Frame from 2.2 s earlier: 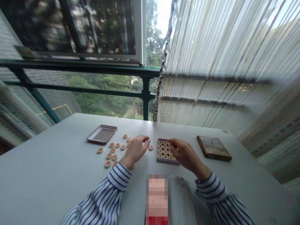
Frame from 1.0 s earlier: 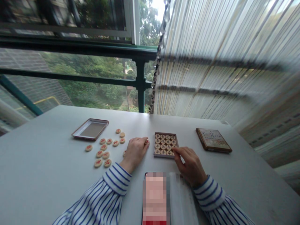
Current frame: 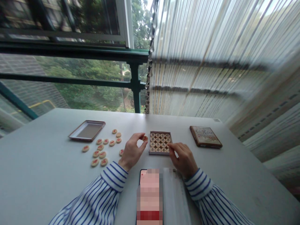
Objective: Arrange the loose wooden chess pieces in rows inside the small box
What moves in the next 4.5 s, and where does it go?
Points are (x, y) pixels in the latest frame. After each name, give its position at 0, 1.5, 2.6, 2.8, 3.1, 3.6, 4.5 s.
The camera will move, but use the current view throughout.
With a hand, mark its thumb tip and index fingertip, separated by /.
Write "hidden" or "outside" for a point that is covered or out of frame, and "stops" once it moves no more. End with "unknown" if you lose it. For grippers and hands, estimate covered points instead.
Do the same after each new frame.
round wooden chess piece with red character: (145, 139) (164, 146) (170, 144) (171, 145) (172, 145) (172, 147) (170, 149)
left hand: (146, 142)/(145, 135) (162, 148)/(164, 144) (150, 144)/(151, 139) (150, 145)/(151, 140) (149, 146)/(151, 140) stops

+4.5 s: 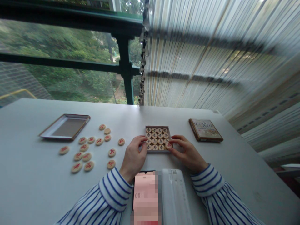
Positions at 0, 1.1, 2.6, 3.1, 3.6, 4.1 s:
left hand: (145, 144)/(149, 139) (145, 144)/(149, 139) (145, 144)/(149, 140) (145, 144)/(149, 140) (145, 144)/(149, 139) (140, 141)/(143, 134)
right hand: (170, 148)/(168, 143) (170, 149)/(168, 143) (170, 148)/(167, 143) (170, 148)/(167, 142) (179, 140)/(175, 139) (177, 142)/(174, 140)

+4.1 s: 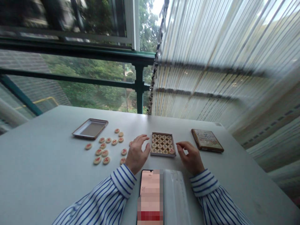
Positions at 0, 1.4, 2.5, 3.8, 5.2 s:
round wooden chess piece with red character: (131, 144) (135, 142) (161, 144) (163, 151) (163, 150)
left hand: (148, 143)/(150, 138) (136, 144)/(136, 137) (162, 149)/(161, 141) (162, 156)/(162, 149) (160, 153)/(164, 148)
right hand: (179, 147)/(176, 146) (153, 146)/(150, 144) (172, 149)/(169, 147) (167, 152)/(164, 149) (167, 153)/(164, 150)

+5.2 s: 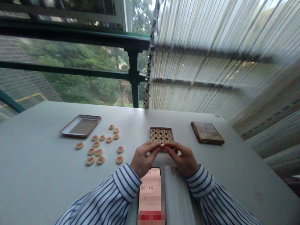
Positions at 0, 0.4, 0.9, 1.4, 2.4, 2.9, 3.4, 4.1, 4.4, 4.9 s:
round wooden chess piece with red character: (162, 146) (162, 146) (162, 146) (161, 146) (165, 145) (169, 141) (167, 144) stops
left hand: (159, 149)/(163, 144) (159, 149)/(163, 144) (160, 150)/(162, 145) (159, 148)/(160, 145) (155, 145)/(158, 142) (151, 144)/(152, 137) (150, 145)/(153, 138) stops
right hand: (167, 149)/(163, 145) (166, 149)/(163, 146) (166, 149)/(163, 146) (165, 151)/(162, 145) (166, 150)/(163, 143) (170, 146)/(168, 140) (168, 146)/(167, 141) stops

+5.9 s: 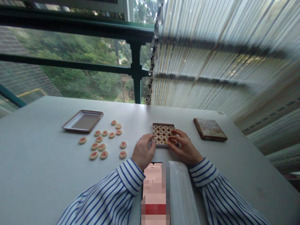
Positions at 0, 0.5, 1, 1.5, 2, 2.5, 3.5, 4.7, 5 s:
round wooden chess piece with red character: (123, 145) (123, 145) (123, 145) (123, 145) (123, 145) (123, 144) (123, 138) (146, 137) (154, 136)
left hand: (154, 142)/(156, 136) (154, 141)/(156, 136) (154, 139)/(155, 133) (141, 134)/(143, 128) (123, 136)/(123, 131) (127, 143)/(127, 137) (127, 139)/(127, 132) (149, 139)/(150, 132) (157, 140)/(158, 133)
right hand: (169, 143)/(168, 139) (174, 138)/(173, 135) (179, 136)/(176, 134) (179, 137)/(175, 135) (175, 136)/(173, 133) (142, 144)/(139, 140) (144, 144)/(141, 139) (167, 140)/(163, 137) (167, 139)/(163, 137)

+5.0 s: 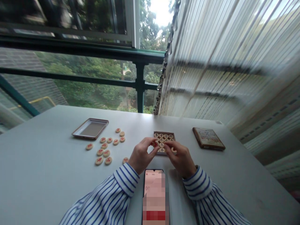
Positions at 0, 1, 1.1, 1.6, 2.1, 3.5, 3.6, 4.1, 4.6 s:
round wooden chess piece with red character: (155, 144) (159, 146) (159, 146) (158, 146) (163, 145) (163, 148) stops
left hand: (158, 148)/(158, 141) (159, 150)/(160, 146) (158, 149)/(159, 146) (157, 148)/(159, 145) (155, 147)/(156, 145) stops
right hand: (166, 147)/(163, 145) (163, 149)/(160, 147) (163, 149)/(159, 147) (161, 153)/(158, 146) (162, 151)/(161, 146) stops

